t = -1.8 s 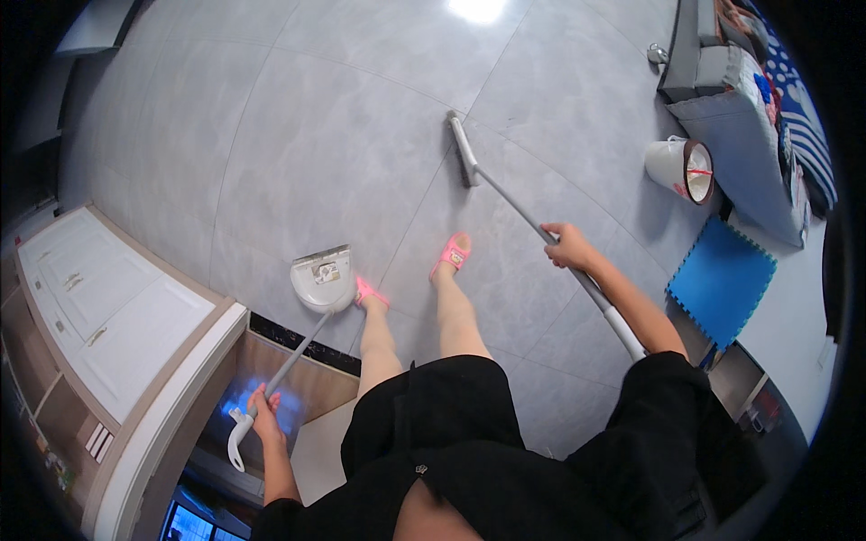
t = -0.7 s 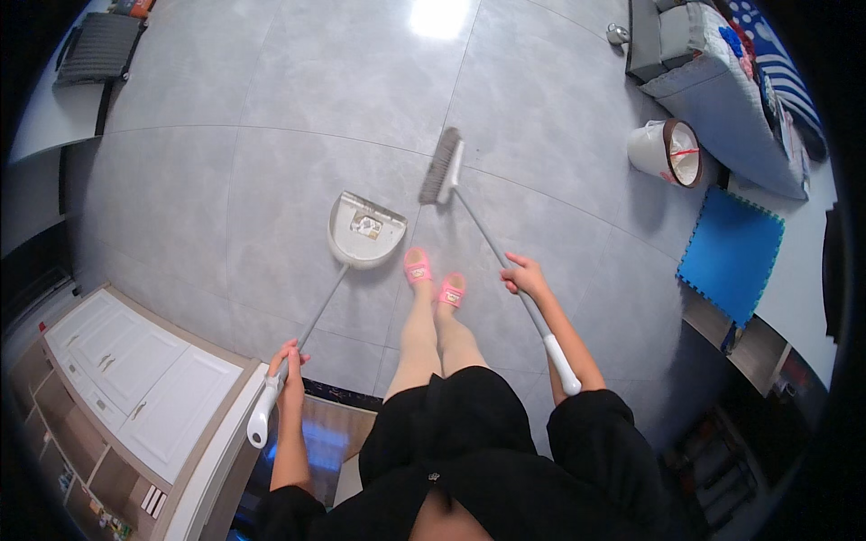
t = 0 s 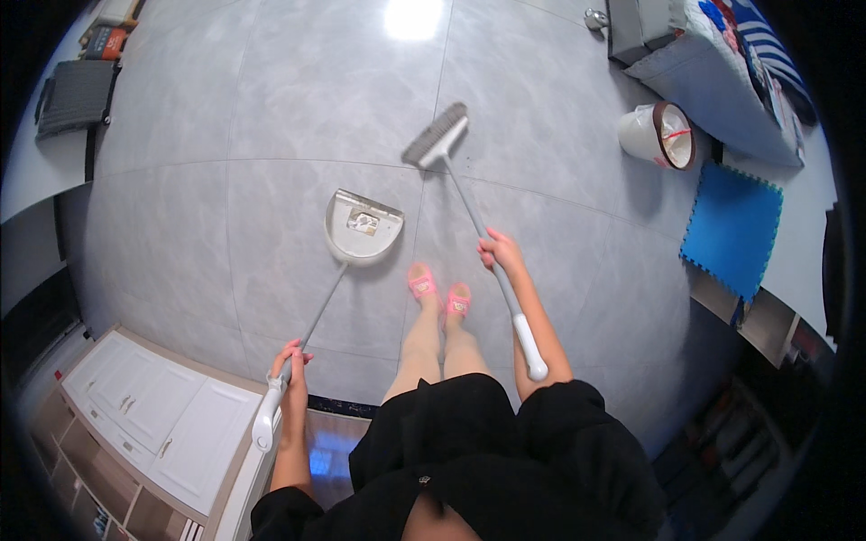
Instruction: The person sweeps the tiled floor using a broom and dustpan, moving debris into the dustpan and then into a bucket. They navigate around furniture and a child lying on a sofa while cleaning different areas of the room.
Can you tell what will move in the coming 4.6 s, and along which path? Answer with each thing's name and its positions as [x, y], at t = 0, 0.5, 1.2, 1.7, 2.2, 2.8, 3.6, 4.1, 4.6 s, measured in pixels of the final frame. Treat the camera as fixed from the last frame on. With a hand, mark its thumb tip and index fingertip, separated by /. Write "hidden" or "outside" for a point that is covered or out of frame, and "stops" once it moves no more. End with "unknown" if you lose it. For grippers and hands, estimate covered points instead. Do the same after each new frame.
grey and white broom: [472, 216] [462, 225] [497, 260] [554, 232] [551, 229] [557, 190] [557, 183] [581, 115] [573, 234]
long-handled grey and white dustpan: [361, 231] [356, 240] [371, 263] [414, 248] [448, 223] [446, 221] stops
left hand: [296, 352]/[300, 348] [299, 364]/[301, 359] [330, 398]/[330, 392] [388, 374]/[389, 371] [426, 331]/[425, 328] [428, 326]/[424, 320] [441, 413]/[434, 405] [493, 420]/[464, 419] [485, 417]/[458, 417]
right hand: [481, 243]/[489, 227] [484, 275]/[486, 253] [542, 291]/[532, 271] [587, 265]/[580, 245] [570, 263]/[569, 248] [579, 223]/[574, 212] [606, 216]/[592, 201] [599, 147]/[596, 136] [602, 273]/[599, 259]

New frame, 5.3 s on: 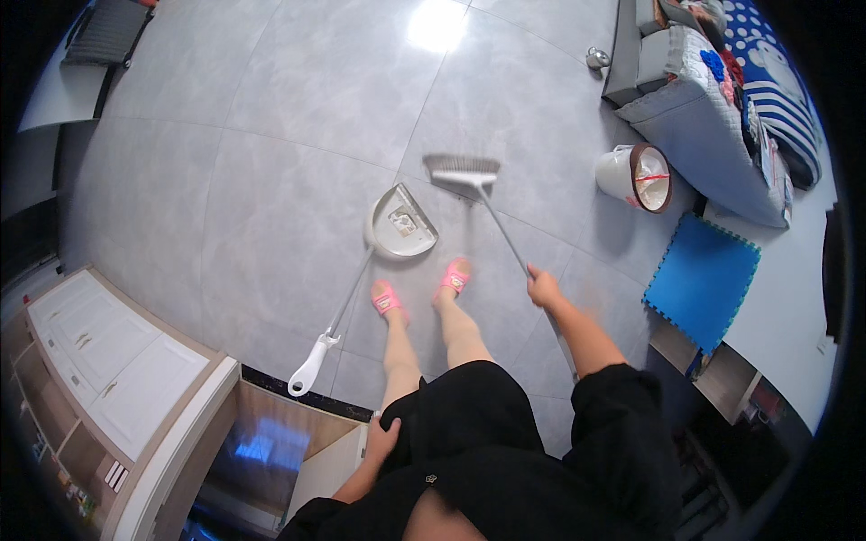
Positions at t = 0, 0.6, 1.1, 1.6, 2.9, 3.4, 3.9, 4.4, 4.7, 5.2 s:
grey and white broom: [506, 235] [512, 280] [484, 244] [504, 289] [539, 327] [465, 322] [510, 376] [511, 314] [526, 325] [540, 304]
long-handled grey and white dustpan: [399, 227] [401, 229] [400, 231] [401, 229] [413, 236] [407, 237] [396, 255] [403, 248] [400, 238] [399, 227]
left hand: [394, 420]/[378, 414] [350, 311]/[346, 304] [365, 307]/[359, 307] [382, 312]/[371, 311] [388, 303]/[383, 304] [380, 303]/[374, 303] [354, 325]/[351, 328] [373, 323]/[370, 325] [366, 316]/[366, 318] [367, 295]/[370, 298]
right hand: [530, 279]/[528, 265] [503, 316]/[516, 304] [493, 292]/[500, 275] [520, 345]/[523, 334] [517, 361]/[527, 353] [477, 380]/[479, 367] [493, 398]/[494, 395] [507, 367]/[513, 354] [534, 376]/[537, 363] [565, 337]/[563, 323]

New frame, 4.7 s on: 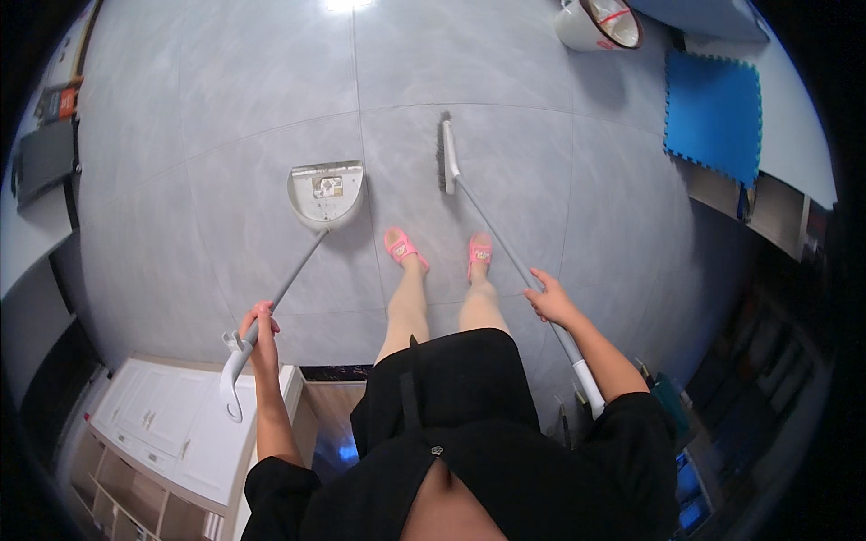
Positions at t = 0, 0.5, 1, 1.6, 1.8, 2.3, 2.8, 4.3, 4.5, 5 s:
grey and white broom: [494, 231] [509, 198] [444, 138] [384, 35] [376, 58] [386, 69] [367, 154] [707, 185] [763, 177] [742, 135]
long-handled grey and white dustpan: [326, 197] [318, 167] [308, 133] [295, 116] [291, 111] [271, 123] [270, 127] [574, 57] [714, 7] hidden
left hand: [263, 306]/[271, 306] [257, 285]/[266, 285] [245, 230]/[255, 231] [259, 197]/[266, 200] [256, 199]/[263, 202] [248, 219]/[252, 221] [264, 207]/[267, 211] [356, 216]/[339, 271] [652, 20]/[644, 62] unknown
right hand: [526, 293]/[531, 273] [554, 228]/[549, 210] [482, 137]/[468, 138] [413, 42]/[418, 42] [396, 70]/[404, 69] [431, 112]/[434, 88] [413, 189]/[406, 165] [711, 335]/[699, 316] [758, 297]/[748, 278] [745, 204]/[742, 184]

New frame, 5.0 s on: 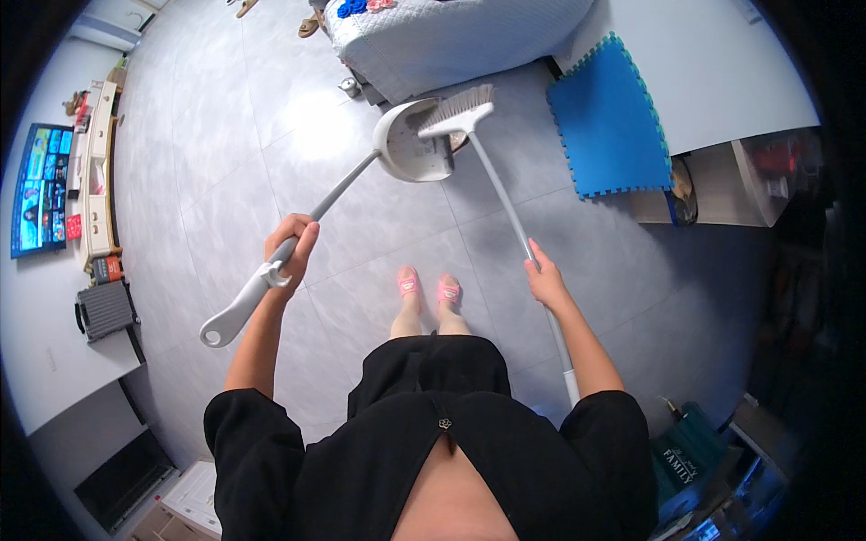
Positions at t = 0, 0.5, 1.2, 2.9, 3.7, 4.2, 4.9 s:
grey and white broom: [507, 206] [487, 194] [476, 173] [495, 194] [364, 168] [317, 187] [270, 223]
long-handled grey and white dustpan: [410, 143] [411, 123] [417, 103] [348, 153] [358, 216] [356, 216] [360, 224]
left hand: [314, 224]/[307, 243] [320, 194]/[308, 209] [349, 157]/[334, 166] [298, 246]/[302, 259] [309, 259]/[313, 263] [316, 246]/[309, 239] [313, 273]/[296, 259]
right hand: [529, 265]/[531, 244] [511, 252]/[514, 235] [500, 226]/[503, 206] [521, 255]/[527, 248] [373, 187]/[377, 179] [319, 193]/[321, 185] [275, 227]/[278, 229]

